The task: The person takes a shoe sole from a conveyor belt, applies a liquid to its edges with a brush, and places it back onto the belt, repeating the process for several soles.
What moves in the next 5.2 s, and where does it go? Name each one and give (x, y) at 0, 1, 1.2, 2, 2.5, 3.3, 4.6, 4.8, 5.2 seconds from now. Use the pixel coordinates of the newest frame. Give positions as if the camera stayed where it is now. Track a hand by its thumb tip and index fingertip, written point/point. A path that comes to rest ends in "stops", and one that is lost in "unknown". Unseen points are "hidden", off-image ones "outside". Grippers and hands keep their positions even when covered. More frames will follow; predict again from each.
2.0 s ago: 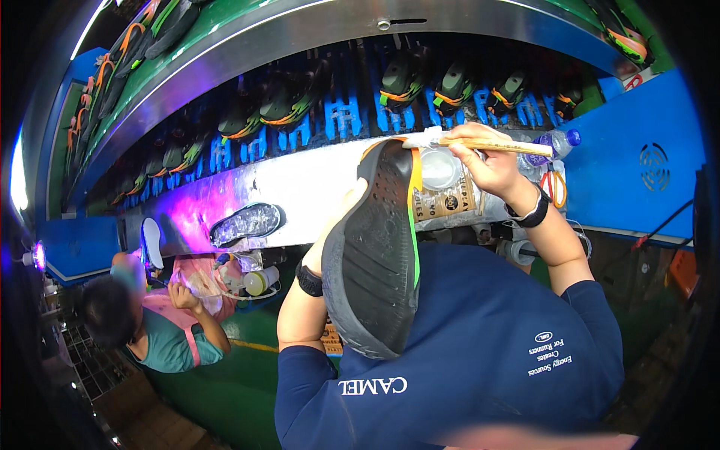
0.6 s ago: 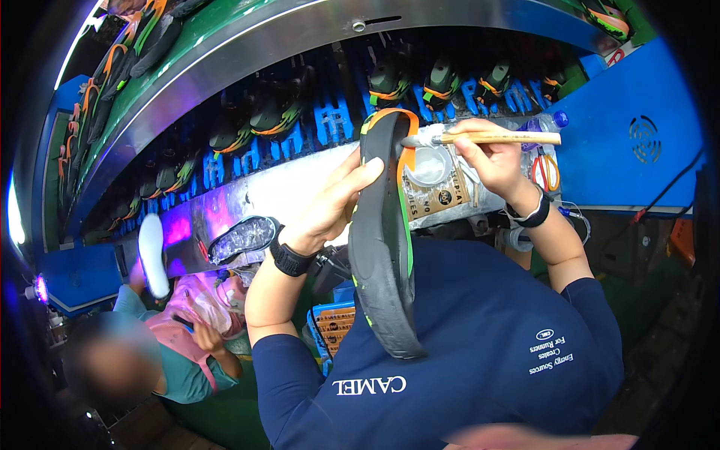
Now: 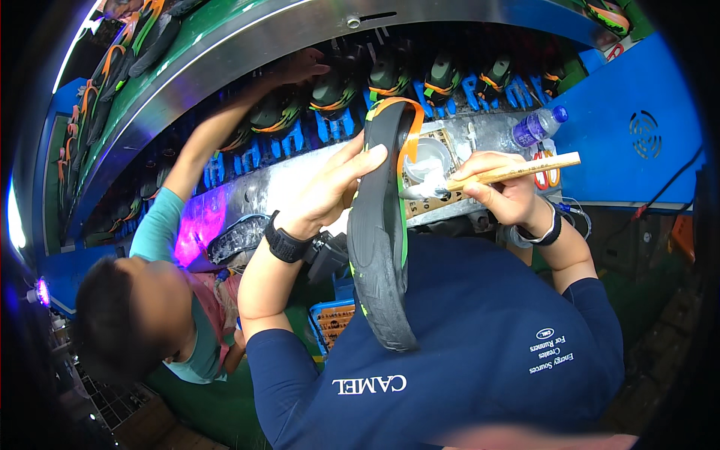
wooden-handled brush: (495, 175) (583, 162) (598, 190) (602, 155) (601, 159) (564, 172) (489, 124) (480, 123) (468, 119)
black sole with orange and green trim: (381, 225) (355, 36) hidden hidden hidden hidden hidden hidden hidden
black sole with orange and green trim: hidden hidden hidden outside outside outside (377, 240) (381, 252) (377, 253)
left hand: (384, 150)/(390, 133) (262, 49)/(283, 7) outside outside/(173, 14) outside outside (353, 180)/(383, 168) (363, 176)/(391, 166) (366, 177)/(390, 169)
right hand: (467, 189)/(460, 178) (587, 166)/(579, 151) (600, 189)/(595, 181) (605, 154)/(597, 147) (603, 157)/(595, 151) (554, 171)/(549, 166) (472, 132)/(466, 126) (456, 134)/(450, 124) (441, 132)/(436, 123)

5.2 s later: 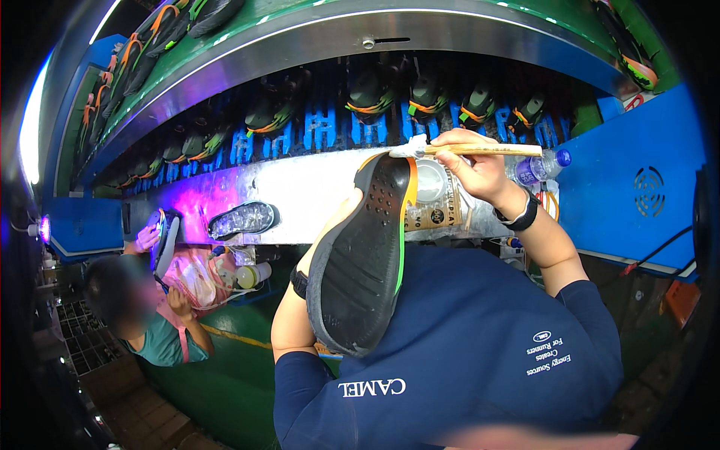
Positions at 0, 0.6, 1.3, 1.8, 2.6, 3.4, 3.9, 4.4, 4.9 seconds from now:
wooden-handled brush: (467, 150) (471, 177) (460, 185) (446, 206) (425, 272) (475, 168) (589, 231) (587, 206) (561, 203)
black sole with orange and green trim: (360, 254) (353, 246) (349, 242) (344, 237) (341, 231) (345, 241) outside outside outside
left hand: (362, 185)/(388, 183) (352, 182)/(370, 171) (348, 178)/(366, 163) (346, 170)/(364, 157) (340, 164)/(357, 145) (349, 173)/(363, 160) outside outside outside/(191, 7)
right hand: (440, 157)/(436, 148) (449, 182)/(444, 170) (442, 186)/(438, 176) (426, 205)/(424, 195) (403, 278)/(399, 265) (457, 170)/(453, 159) (587, 228)/(584, 218) (584, 205)/(579, 197) (558, 201)/(553, 190)

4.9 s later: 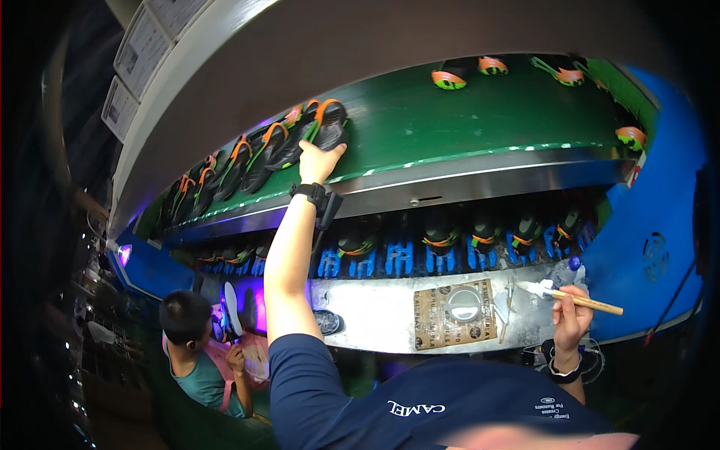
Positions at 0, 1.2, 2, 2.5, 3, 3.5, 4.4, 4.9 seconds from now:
wooden-handled brush: (570, 298) (533, 284) (534, 281) (541, 277) (536, 270) (535, 279) (529, 270) (528, 267)
black sole with orange and green trim: (326, 126) (397, 308) (428, 296) (427, 249) (426, 249) (435, 247) (448, 240) (447, 241)
left hand: (341, 148)/(302, 144) (375, 318)/(385, 296) (437, 333)/(436, 302) (462, 304)/(458, 289) (463, 303)/(455, 286) (471, 301)/(461, 273) (461, 273)/(449, 241) (461, 272)/(448, 242)
right hand: (567, 297)/(564, 289) (521, 290)/(519, 287) (521, 286)/(520, 284) (529, 284)/(525, 278) (522, 276)/(518, 273) (522, 287)/(519, 282) (512, 279)/(507, 272) (510, 276)/(505, 271)

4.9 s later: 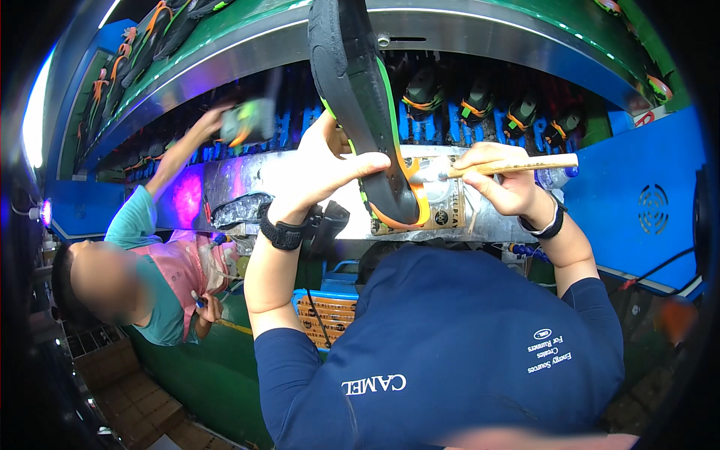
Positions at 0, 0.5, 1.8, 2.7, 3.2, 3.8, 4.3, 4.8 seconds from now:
wooden-handled brush: (495, 168) (502, 168) (515, 158) (516, 190) (534, 185) (627, 280) (616, 227) (582, 211)
black sole with orange and green trim: (364, 112) (372, 115) (405, 140) (406, 120) (432, 115) (630, 37) stops
left hand: (387, 163)/(369, 113) (390, 162)/(375, 112) (422, 191)/(403, 133) (422, 166)/(401, 115) (445, 161)/(427, 108) outside outside outside
right hand: (466, 175)/(458, 166) (474, 178)/(468, 170) (484, 158)/(481, 151) (485, 200)/(482, 190) (518, 192)/(513, 184) (630, 284)/(629, 271) (620, 230)/(614, 218) (587, 210)/(580, 198)

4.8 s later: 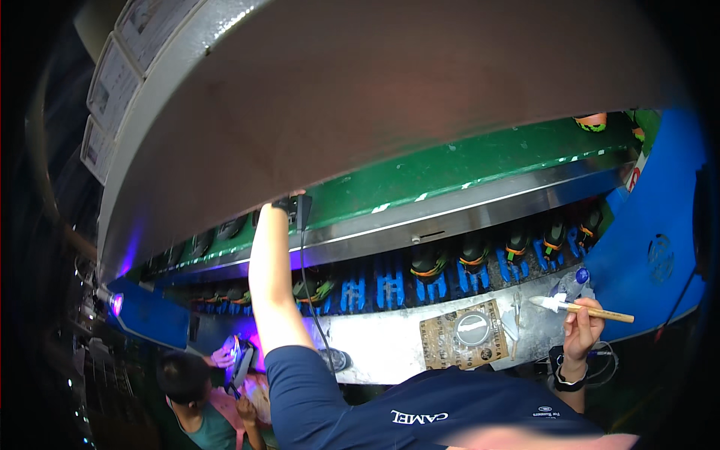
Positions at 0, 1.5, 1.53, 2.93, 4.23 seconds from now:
wooden-handled brush: (582, 309) (495, 315) (497, 315) (492, 295) (493, 299)
black sole with orange and green trim: hidden (384, 376) (385, 376) (405, 369) (411, 362)
left hand: (302, 173)/(294, 173) (367, 352)/(399, 344) (370, 352)/(400, 344) (401, 328)/(417, 328) (410, 320)/(420, 303)
right hand: (584, 307)/(578, 300) (483, 323)/(484, 321) (484, 323)/(485, 321) (475, 301)/(472, 295) (476, 303)/(473, 298)

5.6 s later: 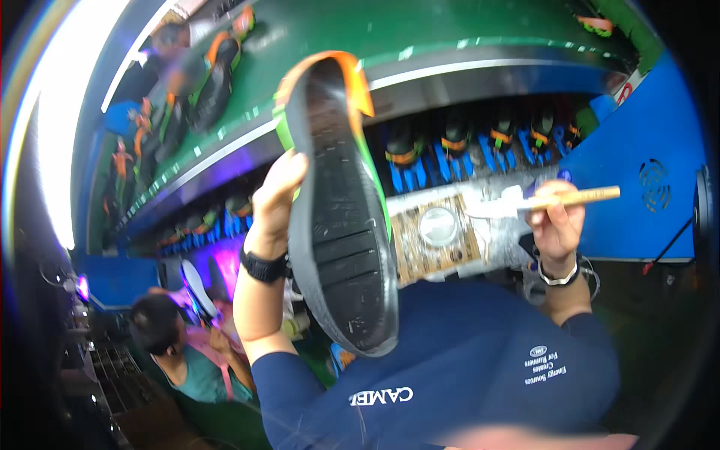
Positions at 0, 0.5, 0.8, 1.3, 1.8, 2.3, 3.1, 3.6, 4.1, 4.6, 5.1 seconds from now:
wooden-handled brush: (544, 201) (597, 260) (590, 223) (576, 202) (562, 200) (519, 207) (474, 219) (482, 216) (474, 213) (478, 220) (479, 212)
black sole with orange and green trim: (340, 208) outside outside outside outside hidden hidden hidden hidden hidden hidden
black sole with orange and green trim: (216, 84) (216, 84) (216, 84) (219, 72) (188, 103) (251, 189) (309, 239) (330, 218) (321, 222) (323, 214) (349, 178)
left hand: (304, 162)/(330, 134) outside (314, 76)/(264, 55) (224, 100)/(182, 113) (180, 104)/(151, 97) (243, 227)/(253, 177) (362, 266)/(345, 245) (392, 267)/(380, 241) (384, 270)/(371, 239) (383, 259)/(372, 230) (378, 224)/(360, 183)
right hand: (555, 201)/(543, 188) (603, 256)/(596, 248) (595, 222)/(587, 216) (581, 200)/(571, 194) (567, 197)/(557, 191) (499, 212)/(497, 209) (463, 224)/(462, 223) (462, 226)/(458, 217) (453, 222)/(449, 217) (461, 228)/(454, 223) (455, 222)/(449, 215)

